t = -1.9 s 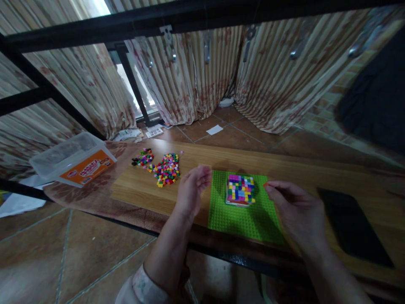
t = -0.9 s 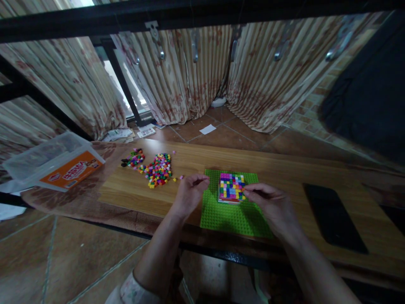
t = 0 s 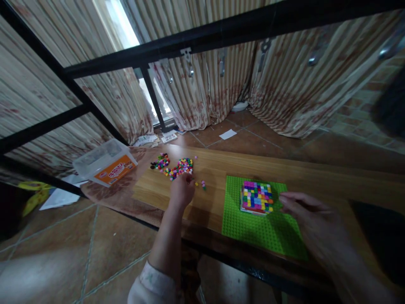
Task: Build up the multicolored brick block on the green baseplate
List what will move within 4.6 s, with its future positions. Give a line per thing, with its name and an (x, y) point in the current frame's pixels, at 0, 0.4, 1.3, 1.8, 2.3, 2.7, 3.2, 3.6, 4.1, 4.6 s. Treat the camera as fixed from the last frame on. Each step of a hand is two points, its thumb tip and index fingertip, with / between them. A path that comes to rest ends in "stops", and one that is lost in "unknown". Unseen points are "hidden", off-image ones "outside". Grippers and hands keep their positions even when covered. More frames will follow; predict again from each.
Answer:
small pink brick: (203, 182) (208, 182) (221, 179) (245, 193) (241, 197) (288, 186) (275, 194) (266, 200) (266, 197) hidden
small yellow brick: (197, 184) (203, 185) (223, 187) hidden hidden hidden hidden hidden hidden hidden
small green brick: (204, 187) (208, 187) (219, 186) (239, 199) (236, 200) hidden hidden hidden hidden hidden
left hand: (196, 181)/(196, 180) (204, 185)/(205, 184) (224, 183)/(222, 181) (244, 195)/(246, 193) (245, 194)/(245, 194) (237, 190)/(239, 189) (240, 190)/(238, 191) (239, 189)/(238, 189) (240, 187)/(238, 189) (243, 183)/(246, 193)
right hand: (278, 199)/(281, 197) (284, 200)/(285, 198) (272, 204)/(271, 201) (248, 201)/(242, 191) (249, 199)/(242, 194) (290, 186)/(288, 183) (280, 196)/(276, 192) (268, 202)/(264, 201) (265, 199)/(268, 198) (280, 195)/(283, 195)

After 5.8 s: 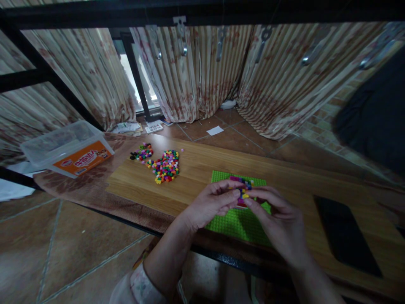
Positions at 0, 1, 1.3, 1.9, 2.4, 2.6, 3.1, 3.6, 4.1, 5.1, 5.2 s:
small green brick: hidden hidden hidden (212, 187) (224, 194) (224, 197) (221, 201) (206, 192) (202, 190) (212, 190) (215, 191)
small purple brick: hidden hidden hidden (217, 186) (228, 194) (228, 193) (237, 191) (254, 187) (243, 192) hidden hidden
left hand: (245, 191)/(247, 189) (231, 184)/(230, 188) (232, 184)/(230, 188) (213, 170)/(225, 178) (217, 170)/(238, 180) (218, 171)/(239, 181) (224, 173)/(241, 181) (216, 173)/(222, 178) (214, 175)/(215, 176) (209, 166)/(224, 172) (210, 165)/(228, 171)
right hand: (247, 200)/(246, 197) (249, 196)/(246, 195) (247, 193)/(249, 193) (264, 189)/(265, 189) (231, 198)/(227, 190) (232, 196)/(229, 193) (238, 195)/(236, 192) (256, 190)/(253, 189) (246, 195)/(243, 195) (260, 191)/(261, 189) (250, 195)/(248, 192)

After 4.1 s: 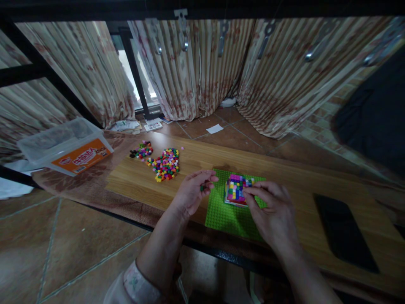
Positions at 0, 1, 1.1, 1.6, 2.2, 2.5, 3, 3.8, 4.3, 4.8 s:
small green brick: (202, 188) (212, 188) (216, 189) (223, 194) (239, 190) (238, 190) hidden hidden hidden hidden
left hand: (215, 173)/(216, 174) (210, 164)/(225, 170) (211, 163)/(229, 169) (219, 167)/(242, 171) (227, 179)/(227, 181) (227, 179)/(227, 181) (223, 178)/(222, 179) (175, 174)/(175, 170) (176, 172)/(175, 168) (182, 175)/(184, 174)
right hand: (247, 193)/(243, 193) (261, 189)/(261, 187) (251, 193)/(249, 190) (226, 198)/(223, 193) (244, 193)/(241, 191) (242, 191)/(241, 191) (243, 188)/(250, 188) (250, 186)/(255, 188) (259, 184)/(260, 187) (259, 184)/(260, 185)

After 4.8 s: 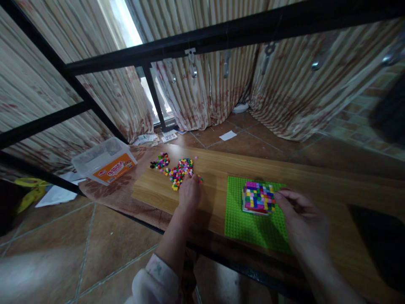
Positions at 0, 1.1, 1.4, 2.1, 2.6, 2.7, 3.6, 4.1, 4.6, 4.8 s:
small light orange brick: hidden hidden hidden (239, 199) (239, 198) (239, 198) (243, 203) (245, 206) hidden hidden
left hand: (197, 183)/(199, 182) (251, 201)/(249, 195) (251, 199)/(248, 195) (243, 194)/(239, 194) (244, 194)/(239, 193) (243, 194)/(240, 193) (249, 199)/(247, 198) (251, 199)/(249, 202) stops
right hand: (276, 193)/(278, 194) (252, 203)/(248, 195) (257, 202)/(254, 197) (258, 200)/(254, 197) (258, 198)/(257, 199) (258, 198)/(256, 200) (257, 203)/(254, 196) (253, 204)/(249, 199) stops

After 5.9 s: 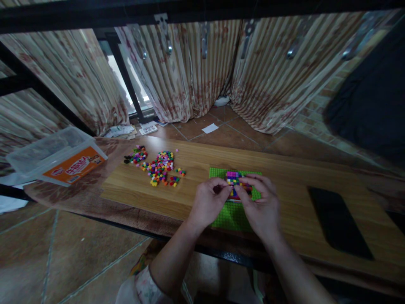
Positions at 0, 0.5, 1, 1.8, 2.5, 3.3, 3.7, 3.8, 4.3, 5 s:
left hand: (233, 187)/(232, 193) (234, 185)/(229, 191) (234, 183)/(229, 189) (221, 178)/(216, 179) (227, 185)/(226, 181) (226, 187)/(231, 179) (226, 187)/(231, 177) (226, 187)/(231, 177) (227, 184)/(229, 177) (232, 182)/(228, 176)
right hand: (238, 186)/(239, 182) (237, 184)/(237, 181) (239, 183)/(236, 182) (244, 182)/(239, 181) (248, 180)/(243, 181) (248, 180)/(243, 181) unknown

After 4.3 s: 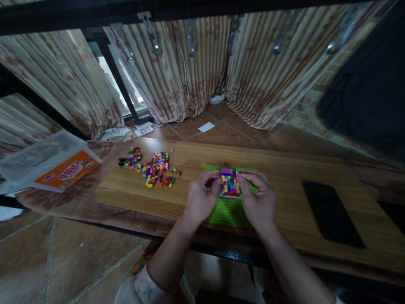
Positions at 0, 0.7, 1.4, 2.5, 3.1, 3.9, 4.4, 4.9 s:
handful of small colored bricks: hidden hidden hidden (171, 179) (168, 173) (173, 172) (170, 169) (180, 178)
left hand: (221, 182)/(223, 175) (226, 180)/(222, 174) (197, 169)/(194, 168) (222, 173)/(226, 169) (177, 173)/(173, 166) (183, 173)/(182, 177) (174, 164)/(175, 171) (183, 165)/(183, 171)
right hand: (241, 178)/(237, 178) (240, 178)/(236, 179) (258, 172)/(253, 172) (242, 177)/(239, 170) (249, 176)/(246, 171) (253, 176)/(248, 174) (261, 174)/(257, 173) (260, 177)/(252, 176)

